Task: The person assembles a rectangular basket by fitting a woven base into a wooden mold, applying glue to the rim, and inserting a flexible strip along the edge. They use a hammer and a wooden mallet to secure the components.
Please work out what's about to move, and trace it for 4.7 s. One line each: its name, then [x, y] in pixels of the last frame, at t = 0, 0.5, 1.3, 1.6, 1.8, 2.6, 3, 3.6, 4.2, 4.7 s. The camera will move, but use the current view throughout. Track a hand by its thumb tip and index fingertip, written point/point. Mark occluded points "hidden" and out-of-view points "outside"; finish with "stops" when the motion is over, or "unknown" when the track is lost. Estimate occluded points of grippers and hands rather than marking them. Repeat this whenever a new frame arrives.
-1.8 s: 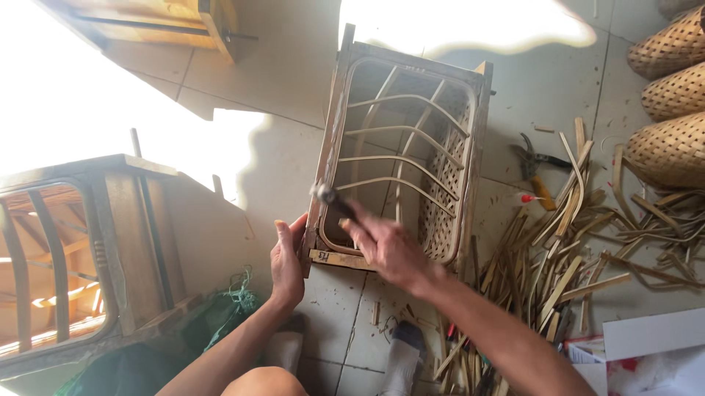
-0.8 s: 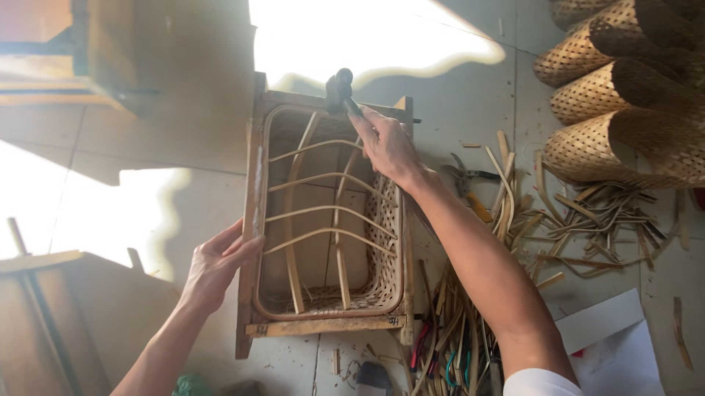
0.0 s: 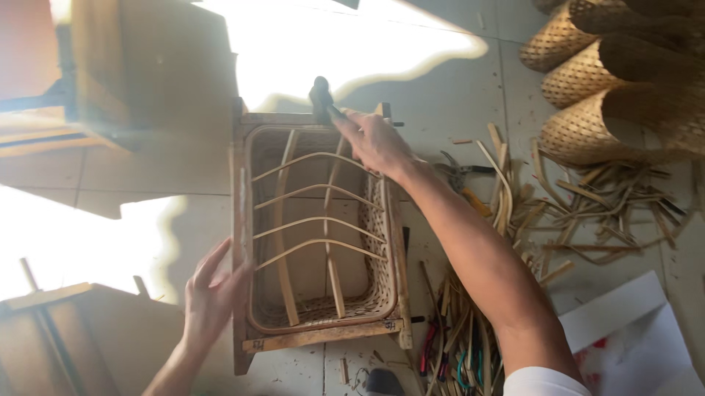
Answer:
hammer: [331, 109] [374, 119] [416, 163] [415, 264] [420, 298] [306, 352] [242, 276] [412, 188] [438, 306] [418, 313]
left hand: [248, 270]/[230, 241] [281, 352]/[292, 323] [275, 352]/[302, 326] [283, 354]/[305, 328] [275, 344]/[267, 313] [209, 319]/[240, 293] [223, 318]/[237, 297] [271, 344]/[294, 316] [276, 348]/[279, 318] [282, 361]/[279, 329]
right hand: [339, 114]/[343, 111] [376, 135]/[380, 125] [416, 188]/[411, 168] [428, 287]/[423, 260] [436, 329]/[432, 297] [323, 384]/[312, 343] [258, 297]/[252, 276] [415, 220]/[406, 214] [431, 335]/[435, 319] [436, 333]/[441, 319]

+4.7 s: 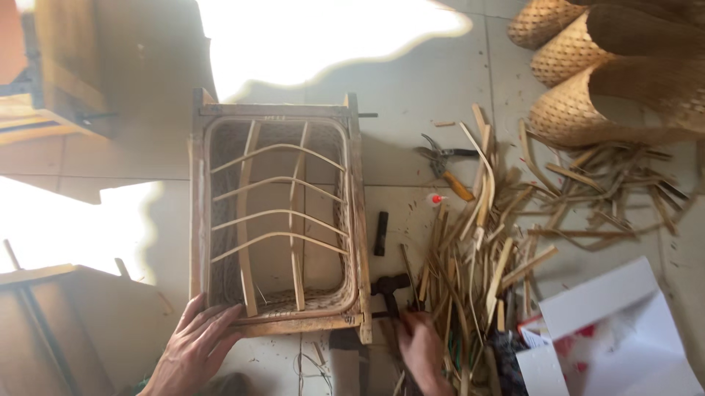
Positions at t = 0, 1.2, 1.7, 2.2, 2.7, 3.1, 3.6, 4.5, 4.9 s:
small glue bottle with red nozzle: [434, 201] [284, 124] [269, 114] [265, 114] [279, 116] [299, 118] [317, 120] [361, 129] [363, 194]
left hand: [240, 338]/[238, 307] [214, 148]/[187, 128] [215, 151]/[188, 126] [213, 153]/[190, 127] [215, 155]/[190, 129] [216, 156]/[191, 130] [214, 156]/[191, 130] [214, 156]/[192, 128] [213, 155]/[199, 135]
right hand: [405, 321]/[412, 307] [291, 143]/[292, 114] [284, 134]/[280, 107] [282, 130]/[277, 106] [292, 130]/[290, 108] [310, 135]/[310, 110] [327, 135]/[330, 114] [368, 142]/[370, 122] [364, 192]/[363, 199]

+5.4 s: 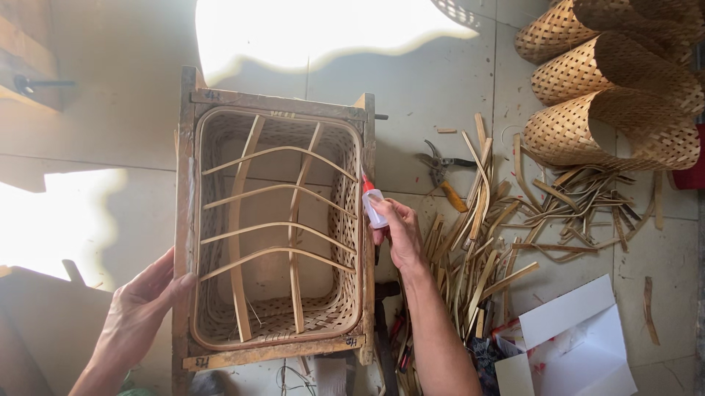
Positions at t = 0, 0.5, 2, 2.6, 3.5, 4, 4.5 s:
small glue bottle with red nozzle: [374, 206] [376, 242] [371, 328] [386, 367] [376, 359] [356, 361] [337, 369]
left hand: [188, 281]/[175, 251] [187, 283]/[173, 253] [187, 288]/[177, 253] [198, 347]/[183, 300] [206, 380]/[181, 328] [202, 375]/[182, 325] [199, 377]/[180, 325]
right hand: [378, 204]/[369, 214] [380, 240]/[370, 245] [375, 327]/[366, 333] [379, 381]/[390, 356] [381, 372]/[381, 346] [360, 373]/[359, 350] [342, 379]/[339, 356]

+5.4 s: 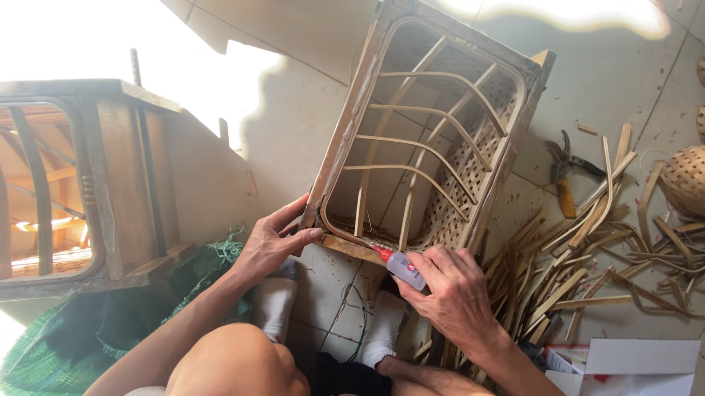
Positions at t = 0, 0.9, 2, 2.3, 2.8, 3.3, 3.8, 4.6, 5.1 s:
small glue bottle with red nozzle: [403, 267] [378, 255] [353, 154] [372, 131] [375, 116] [392, 72] [399, 43] outside outside
left hand: [317, 234]/[310, 195] [313, 231]/[306, 192] [312, 224]/[310, 193] [312, 222]/[310, 192] stops
right hand: [401, 284]/[412, 258] [378, 268]/[386, 240] [368, 149]/[351, 133] [384, 127]/[372, 113] [385, 107]/[375, 97] [402, 65]/[391, 56] [407, 37]/[397, 24] outside outside

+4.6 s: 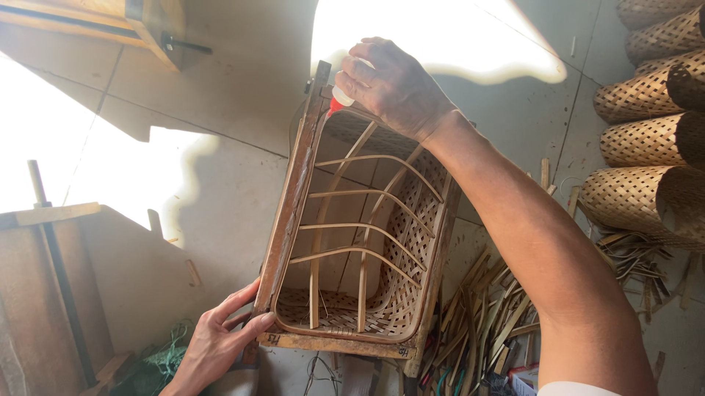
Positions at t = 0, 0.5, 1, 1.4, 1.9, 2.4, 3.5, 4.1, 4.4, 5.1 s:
small glue bottle with red nozzle: [345, 95] [383, 85] [394, 123] [419, 130] [460, 149] [481, 162] [458, 249] [464, 223] [465, 227] [445, 303]
right hand: [346, 86]/[342, 81] [387, 84]/[381, 71] [396, 133]/[401, 113] [416, 140]/[424, 120] [454, 156]/[465, 137] [478, 170]/[489, 151] [466, 248]/[450, 251] [473, 223]/[456, 224] [476, 228]/[456, 231] [455, 305]/[437, 305]

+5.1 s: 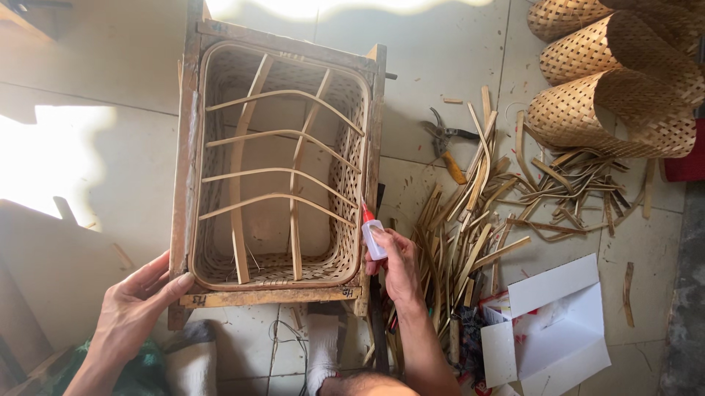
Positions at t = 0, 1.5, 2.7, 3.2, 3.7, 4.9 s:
small glue bottle with red nozzle: [373, 236] [363, 300] [303, 298] [268, 297] [256, 293] [177, 214]
left hand: [183, 280]/[173, 252] [206, 292]/[177, 244] [182, 289]/[163, 244] [173, 287]/[159, 245] [175, 284]/[161, 242] [168, 276]/[161, 246]
right hand: [380, 236]/[368, 241] [362, 310]/[368, 286] [306, 311]/[306, 286] [271, 311]/[271, 284] [261, 307]/[262, 283] [199, 201]/[163, 195]

